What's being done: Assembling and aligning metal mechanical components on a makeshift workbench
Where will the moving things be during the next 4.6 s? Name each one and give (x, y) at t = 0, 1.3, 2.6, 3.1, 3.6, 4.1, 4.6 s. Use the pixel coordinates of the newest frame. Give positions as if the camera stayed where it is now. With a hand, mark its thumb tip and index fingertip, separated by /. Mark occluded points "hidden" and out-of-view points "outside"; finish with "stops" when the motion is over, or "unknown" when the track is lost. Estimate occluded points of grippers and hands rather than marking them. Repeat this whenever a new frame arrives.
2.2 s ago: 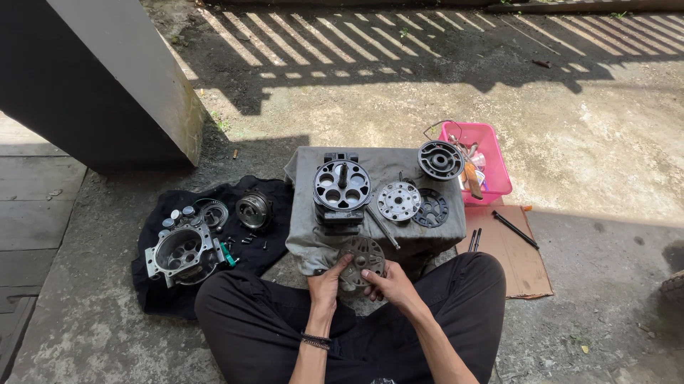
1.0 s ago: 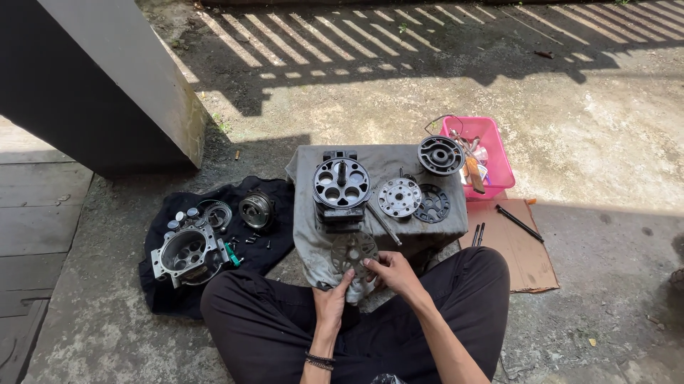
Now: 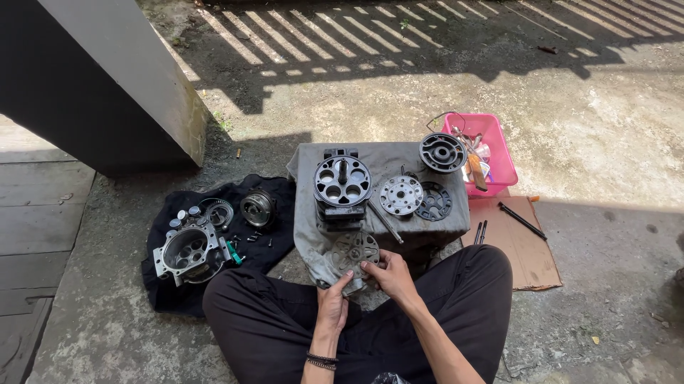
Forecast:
thin slotted metal reed plate: (356, 254) (360, 256) (380, 241) (384, 243) (374, 245) (375, 251) (363, 236)
grey cloth: (374, 199) (376, 199) (378, 181) stops
left hand: (350, 275)/(341, 257) (330, 268)/(333, 258) (366, 260)/(362, 247) (366, 261)/(360, 255) (343, 248)/(344, 240) (344, 256)/(346, 253) (335, 246)/(336, 242)
right hand: (365, 265)/(363, 263) (377, 254)/(377, 259) (420, 262)/(428, 236) (414, 258)/(418, 237) (425, 250)/(414, 236) (407, 256)/(402, 251) (395, 237)/(394, 238)

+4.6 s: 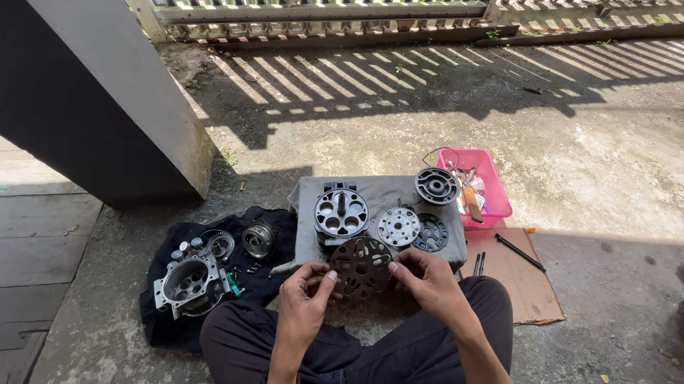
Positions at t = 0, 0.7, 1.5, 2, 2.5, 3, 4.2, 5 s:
thin slotted metal reed plate: (361, 268) (346, 194) (345, 197) (346, 207) (344, 212) stops
left hand: (334, 277)/(335, 273) (318, 200)/(322, 202) (319, 201)/(323, 204) (320, 212)/(322, 215) stops
right hand: (393, 269)/(392, 270) (373, 190)/(373, 197) (371, 194)/(372, 201) (370, 206)/(371, 212) (370, 209)/(371, 214) stops

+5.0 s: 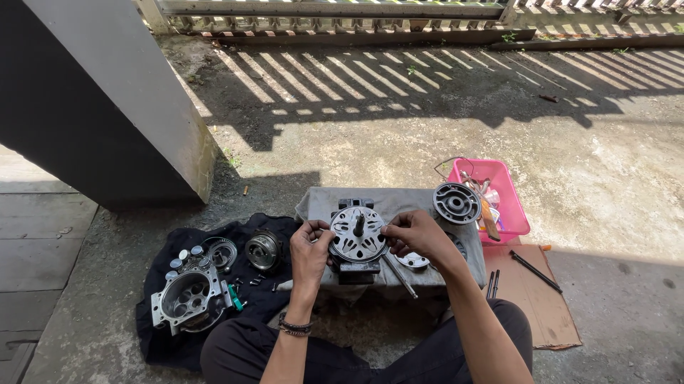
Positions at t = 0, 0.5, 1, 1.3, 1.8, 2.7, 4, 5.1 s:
left hand: (331, 234)/(329, 229) (332, 235)/(330, 230) (331, 234)/(330, 229) (332, 233)/(330, 228) (332, 233)/(330, 229) (332, 233)/(330, 228) (332, 233)/(330, 228) (347, 239)/(335, 219)
right hand: (383, 232)/(388, 237) (384, 232)/(389, 236) (383, 229)/(391, 230) (383, 227)/(386, 217) (385, 226)/(381, 217) (385, 228)/(381, 219) (387, 238)/(388, 216) (388, 238)/(387, 217)

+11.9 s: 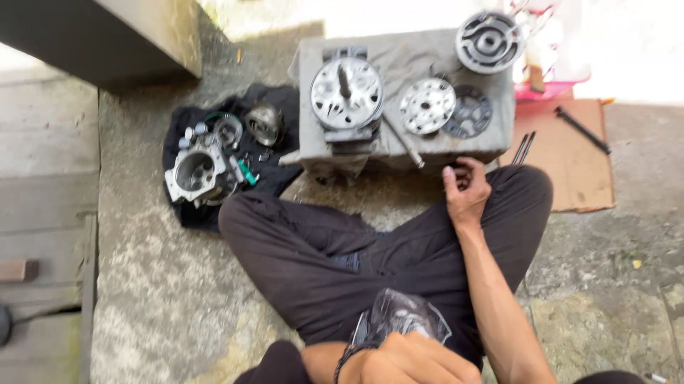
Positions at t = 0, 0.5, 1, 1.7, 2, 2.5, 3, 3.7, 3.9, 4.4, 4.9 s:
right hand: (448, 173)/(459, 163) (454, 167)/(463, 157) (452, 166)/(461, 156) (453, 167)/(462, 156) (456, 167)/(465, 157) (464, 162)/(469, 156) (463, 166)/(469, 158) (454, 169)/(464, 159) (458, 168)/(467, 158) (451, 167)/(461, 155) (446, 106)/(455, 111)

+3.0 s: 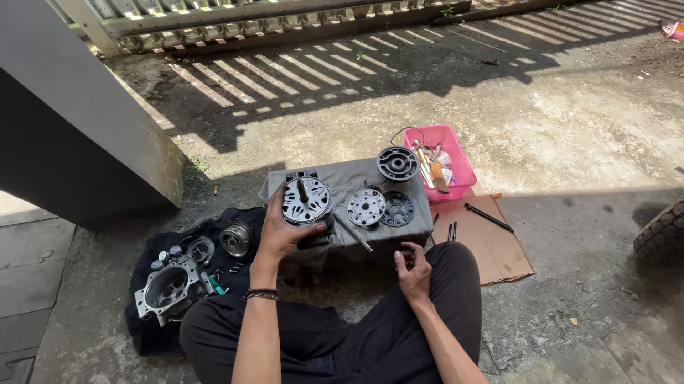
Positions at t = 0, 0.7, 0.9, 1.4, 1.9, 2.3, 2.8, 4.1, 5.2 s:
round perforated steel valve plate: (366, 206) (366, 206) (366, 206) (366, 206) (363, 206) (366, 201) (428, 204) (329, 200) (315, 195)
left hand: (327, 228)/(288, 182) (330, 228)/(289, 183) (329, 227)/(289, 182) (316, 228)/(273, 189) (316, 225)/(273, 192) (316, 224)/(272, 191) (314, 224)/(271, 193) (288, 205)/(288, 188) (284, 202)/(293, 193)
right hand: (399, 251)/(403, 245) (394, 254)/(399, 246) (396, 253)/(402, 245) (391, 253)/(396, 243) (378, 209)/(387, 213) (382, 207)/(382, 212) (450, 197)/(440, 200) (344, 194)/(339, 176) (332, 190)/(325, 164)

